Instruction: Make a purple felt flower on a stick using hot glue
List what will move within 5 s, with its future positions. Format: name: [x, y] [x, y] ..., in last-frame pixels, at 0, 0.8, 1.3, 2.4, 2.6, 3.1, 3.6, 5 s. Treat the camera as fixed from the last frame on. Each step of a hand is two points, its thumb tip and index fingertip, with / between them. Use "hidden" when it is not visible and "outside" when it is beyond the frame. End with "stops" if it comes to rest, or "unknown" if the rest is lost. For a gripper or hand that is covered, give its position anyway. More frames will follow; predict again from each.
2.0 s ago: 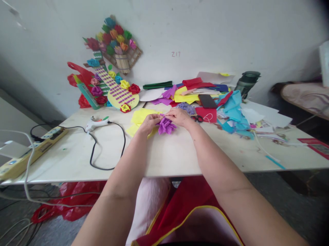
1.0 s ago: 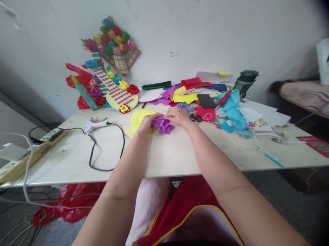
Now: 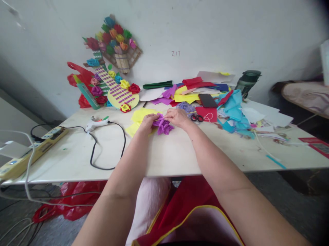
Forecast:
thin wooden stick: [166, 118] [170, 115] [171, 115] [179, 115] [179, 114] [179, 114] [179, 117] [172, 115]
left hand: [162, 115]/[159, 117] [163, 114]/[159, 119] [165, 114]/[160, 119] [166, 118]/[162, 119] [165, 117]/[161, 119] [164, 117]/[160, 120] [168, 118]/[162, 121] [162, 115]/[160, 118]

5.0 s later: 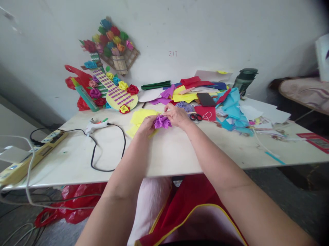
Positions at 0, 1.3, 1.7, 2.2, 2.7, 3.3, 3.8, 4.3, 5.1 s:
purple flower: [162, 122] [162, 121] [163, 120] [163, 121] [164, 123] [164, 123] [164, 121] [163, 120] [159, 116]
left hand: [161, 115]/[159, 118] [156, 110]/[159, 113] [164, 118]/[160, 112] [159, 111]/[159, 114] [164, 115]/[159, 120] [164, 113]/[159, 120] [162, 115]/[160, 116] [166, 120]/[160, 115] [159, 115]/[155, 113]
right hand: [166, 115]/[163, 118] [163, 114]/[163, 116] [165, 113]/[164, 116] [165, 115]/[163, 116] [164, 117]/[163, 118] [164, 117]/[163, 118] [165, 115]/[164, 116] [164, 115]/[163, 116] [171, 113]/[169, 112]

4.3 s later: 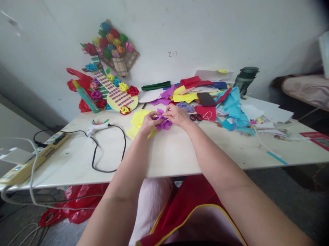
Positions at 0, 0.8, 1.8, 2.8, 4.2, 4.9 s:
thin wooden stick: [167, 118] [166, 112] [171, 110] [167, 108] stops
left hand: [165, 120]/[160, 116] [159, 115]/[154, 114] [159, 111]/[157, 112] [158, 113]/[156, 110] [162, 114]/[159, 118] [161, 116]/[158, 117]
right hand: [164, 116]/[163, 116] [171, 113]/[169, 112] [170, 112]/[170, 113] [169, 112]/[169, 113] [168, 113]/[170, 116] [168, 107]/[168, 113]

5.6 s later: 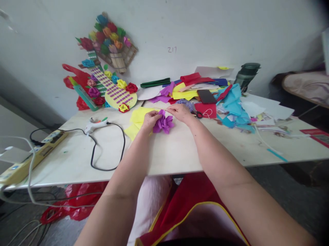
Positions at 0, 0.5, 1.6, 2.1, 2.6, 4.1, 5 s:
right hand: [167, 109]/[166, 111] [166, 112]/[163, 111] [165, 115]/[161, 114] [164, 116]/[160, 115] [164, 114]/[165, 118] stops

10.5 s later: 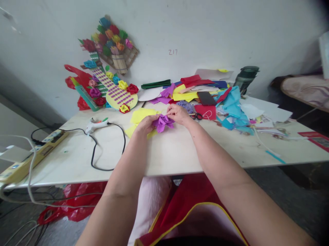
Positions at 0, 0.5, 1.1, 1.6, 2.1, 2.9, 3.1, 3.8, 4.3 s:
left hand: [161, 116]/[161, 117] [163, 118]/[162, 119] [162, 118]/[161, 119] [154, 109]/[161, 117] unknown
right hand: [168, 116]/[165, 117] [168, 118]/[165, 119] [168, 117]/[165, 119] [168, 117]/[164, 119] [166, 116]/[164, 119] [166, 117]/[163, 119] [166, 118]/[163, 119] [166, 116]/[172, 120] [166, 119]/[162, 119]

